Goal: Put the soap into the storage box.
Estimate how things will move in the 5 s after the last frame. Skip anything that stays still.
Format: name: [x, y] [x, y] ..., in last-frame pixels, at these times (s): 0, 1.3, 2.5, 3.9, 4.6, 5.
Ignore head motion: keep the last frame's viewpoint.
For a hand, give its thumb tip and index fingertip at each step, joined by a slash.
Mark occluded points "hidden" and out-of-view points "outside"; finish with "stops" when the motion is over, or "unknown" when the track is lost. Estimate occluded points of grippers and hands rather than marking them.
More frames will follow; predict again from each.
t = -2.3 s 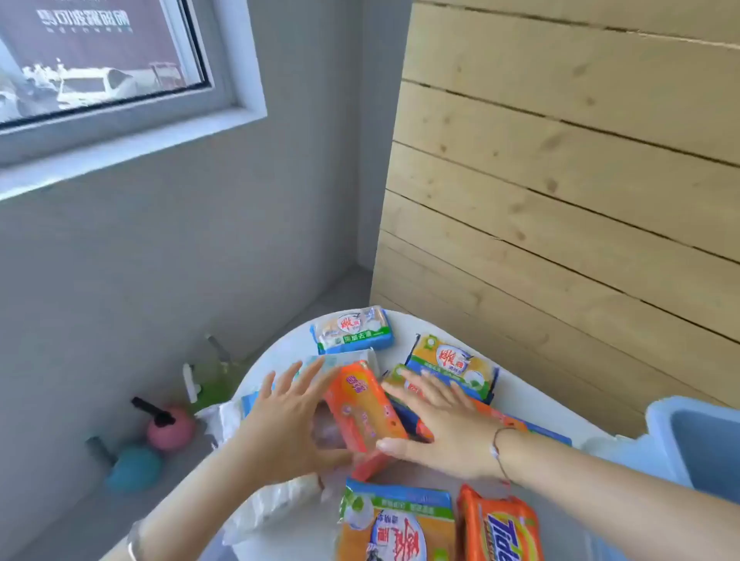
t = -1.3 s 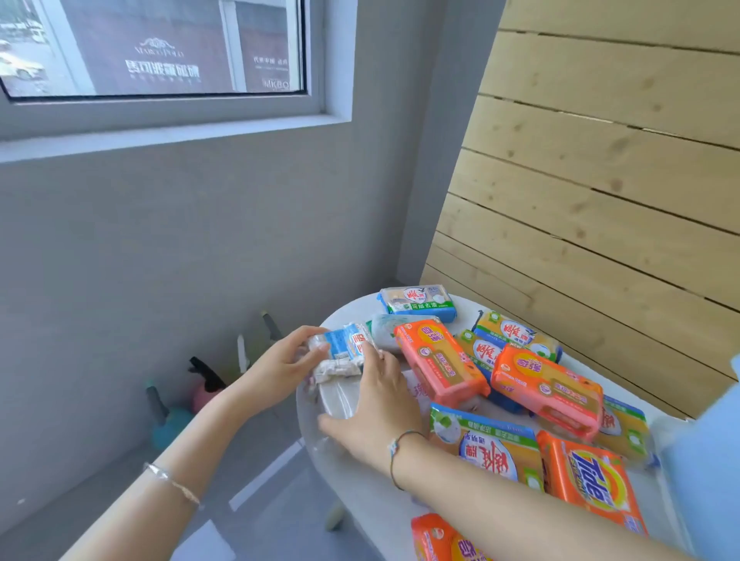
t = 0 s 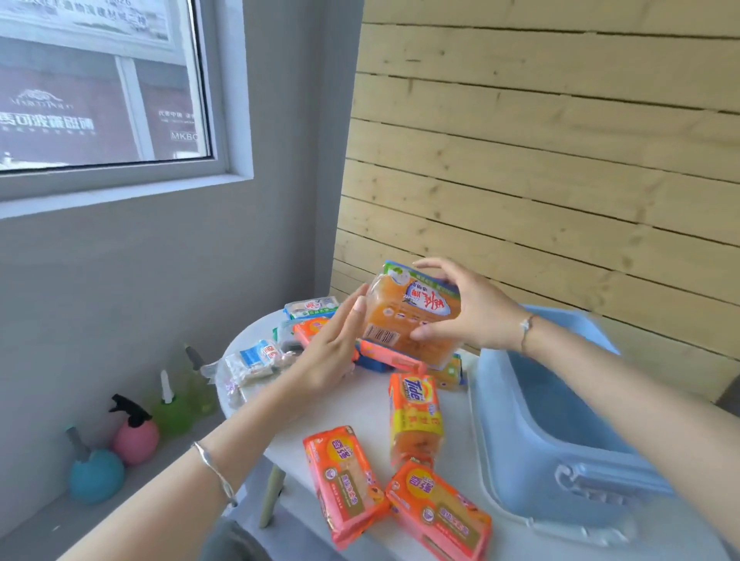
large yellow soap multipack with green stripe: [413, 312] [525, 391] [526, 382] stops
orange Tide soap multipack: [415, 414] [415, 414] [415, 414] [415, 414] [419, 416] [422, 396]
orange soap bar pack: [312, 331] [312, 331] [312, 331] [320, 360] [324, 361] [327, 361]
orange soap bar pack: [391, 357] [391, 357] [391, 357] [339, 334] [330, 338] [330, 338]
left hand: [363, 300]/[374, 279] [518, 348]/[515, 328] [392, 418]/[384, 377] [330, 356]/[303, 301] [375, 350]/[355, 307] [381, 338]/[367, 315]
right hand: [410, 339]/[408, 269] [533, 429]/[514, 390] [413, 419]/[410, 380] [315, 329]/[339, 307] [385, 375]/[419, 354] [390, 391]/[427, 356]

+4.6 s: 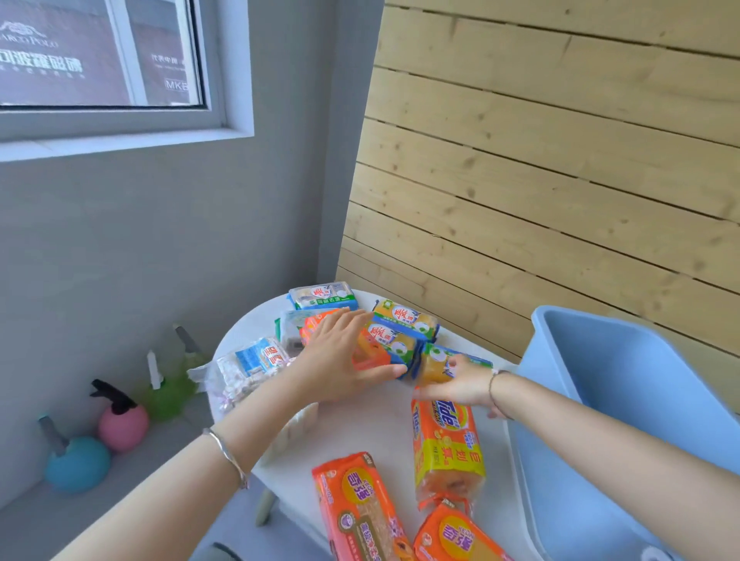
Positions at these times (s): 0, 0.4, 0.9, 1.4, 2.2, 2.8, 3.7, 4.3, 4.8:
orange Tide soap multipack: [446, 442] [453, 421] [652, 335] [631, 408] [612, 418] [618, 417] [616, 422] stops
left hand: [400, 366]/[375, 307] [410, 354]/[390, 318] [538, 323]/[531, 312] [580, 356]/[558, 323] [588, 364]/[564, 322] [589, 368]/[568, 322] [581, 371]/[562, 324] [401, 316]/[402, 301] [362, 321]/[350, 301]
right hand: [409, 394]/[446, 363] [417, 417]/[457, 368] [614, 315]/[622, 270] [594, 390]/[616, 356] [579, 393]/[607, 361] [597, 468]/[594, 387] [615, 433]/[599, 388] [476, 357]/[465, 315] [445, 395]/[442, 343]

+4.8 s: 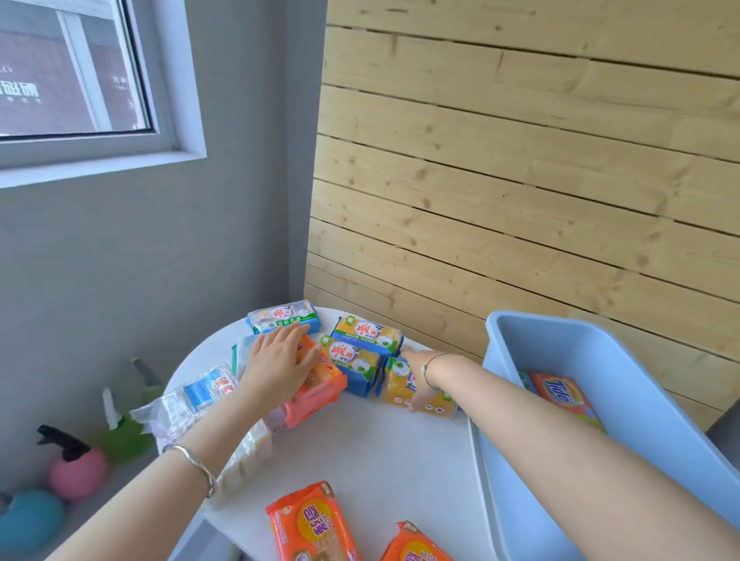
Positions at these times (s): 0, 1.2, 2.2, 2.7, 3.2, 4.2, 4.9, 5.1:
yellow soap bar in blue-edged wrapper: [414, 387] [369, 324] [404, 247] [553, 251] [655, 373] [565, 476] [567, 475] [578, 482]
yellow soap bar in blue-edged wrapper: [367, 334] [367, 334] [406, 269] [563, 290] [642, 434] hidden hidden hidden
left hand: [318, 341]/[307, 321] [349, 304]/[340, 326] [391, 241]/[386, 267] [526, 262]/[518, 280] [554, 327]/[524, 329] [524, 373]/[498, 335] [522, 374]/[510, 340] [514, 378]/[491, 350]
right hand: [407, 410]/[404, 356] [368, 301]/[398, 306] [411, 232]/[416, 246] [568, 242]/[517, 254] [646, 355]/[593, 358] [536, 476]/[528, 477] [551, 490]/[543, 494] [579, 427]/[561, 425]

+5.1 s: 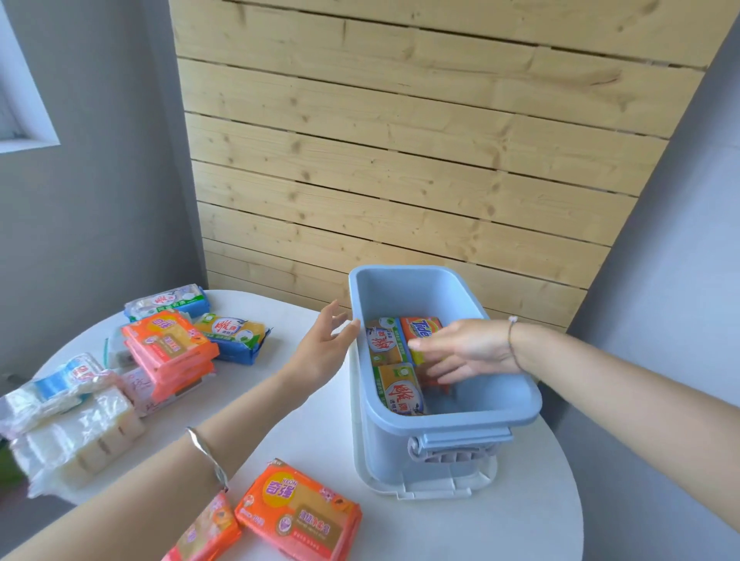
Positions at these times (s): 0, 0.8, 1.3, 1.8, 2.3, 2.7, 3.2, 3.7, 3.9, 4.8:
yellow soap bar in blue wrapper: [231, 335] [231, 335] [235, 336] [234, 334] [247, 332] [243, 241] [354, 263] [445, 310] [461, 348] [450, 393]
pale soap bar in blue and green wrapper: [166, 304] [166, 304] [171, 303] [175, 305] [164, 273] [210, 267] [329, 285] [417, 331] [439, 371] hidden
left hand: [357, 317]/[346, 299] [141, 277]/[148, 272] [165, 296]/[147, 287] [186, 309]/[171, 297] [168, 267]/[151, 269] [203, 238]/[219, 256] [287, 218]/[341, 259] [387, 263]/[412, 302] [384, 286]/[387, 277] [390, 294]/[386, 285]
right hand: [408, 348]/[406, 352] [215, 297]/[242, 298] [206, 330]/[230, 329] [213, 349]/[230, 333] [228, 342]/[253, 320] [219, 235]/[251, 231] [304, 257]/[336, 221] [403, 303]/[417, 276] [418, 342]/[438, 318] [417, 368]/[435, 352]

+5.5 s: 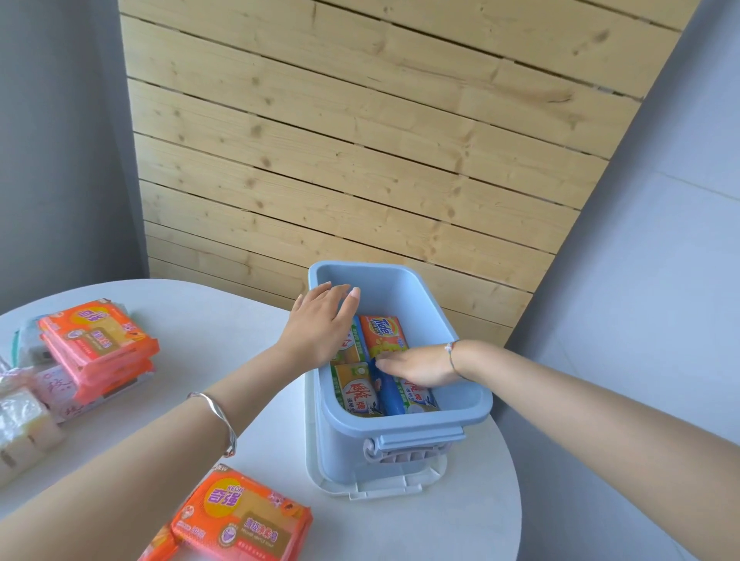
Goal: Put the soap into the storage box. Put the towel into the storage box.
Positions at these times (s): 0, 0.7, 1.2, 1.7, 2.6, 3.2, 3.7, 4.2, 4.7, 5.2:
white soap bars in tied clear bag: [23, 416] [23, 416] [23, 416] [23, 416] outside outside [245, 280] [379, 290] [360, 318] [359, 314]
left hand: [352, 291]/[350, 286] [354, 292]/[351, 290] [314, 299]/[320, 289] [101, 310]/[100, 280] outside outside [201, 228]/[214, 231] [346, 238]/[332, 238] [327, 288]/[310, 264] [323, 294]/[310, 267]
right hand: [386, 361]/[388, 393] [374, 363]/[367, 369] [346, 350]/[340, 370] [142, 332]/[149, 332] outside outside [233, 325]/[235, 202] [371, 316]/[369, 245] [357, 343]/[345, 284] [351, 337]/[350, 279]

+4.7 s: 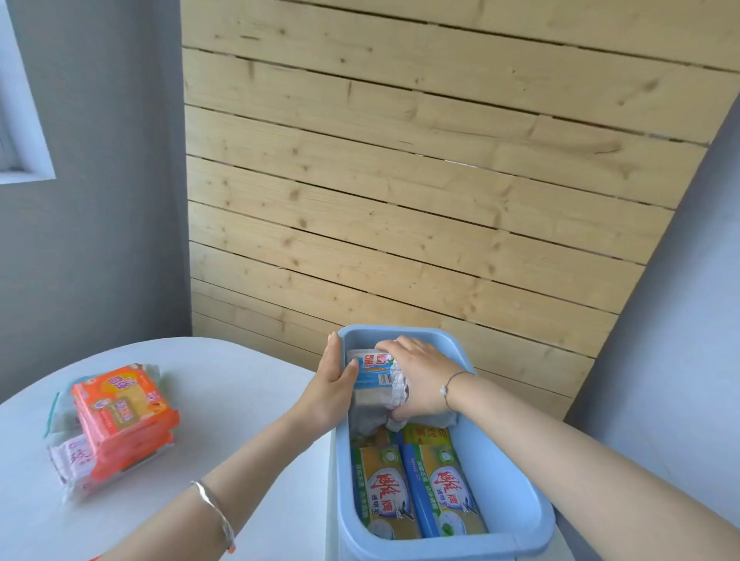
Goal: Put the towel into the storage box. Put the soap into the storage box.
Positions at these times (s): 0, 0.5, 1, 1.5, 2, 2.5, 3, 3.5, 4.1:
orange soap bar pack: [126, 440] [126, 440] [126, 440] [126, 440] [120, 441] [119, 392] [292, 362] [406, 444] [390, 486]
orange soap bar pack: [125, 406] [125, 406] [125, 406] [125, 406] [115, 406] [118, 359] [291, 328] [410, 415] [395, 468]
left hand: [354, 357]/[337, 329] [350, 363]/[338, 332] [319, 363]/[317, 335] [78, 383]/[87, 361] [102, 413]/[112, 408] [99, 360]/[102, 336] [270, 332]/[290, 315] [351, 372]/[369, 355] [346, 384]/[340, 355]
right hand: [387, 420]/[375, 349] [380, 412]/[381, 343] [365, 383]/[369, 336] [146, 398]/[183, 366] [115, 405]/[128, 403] [118, 373]/[150, 355] [286, 296]/[273, 320] [391, 396]/[401, 360] [366, 453]/[382, 428]

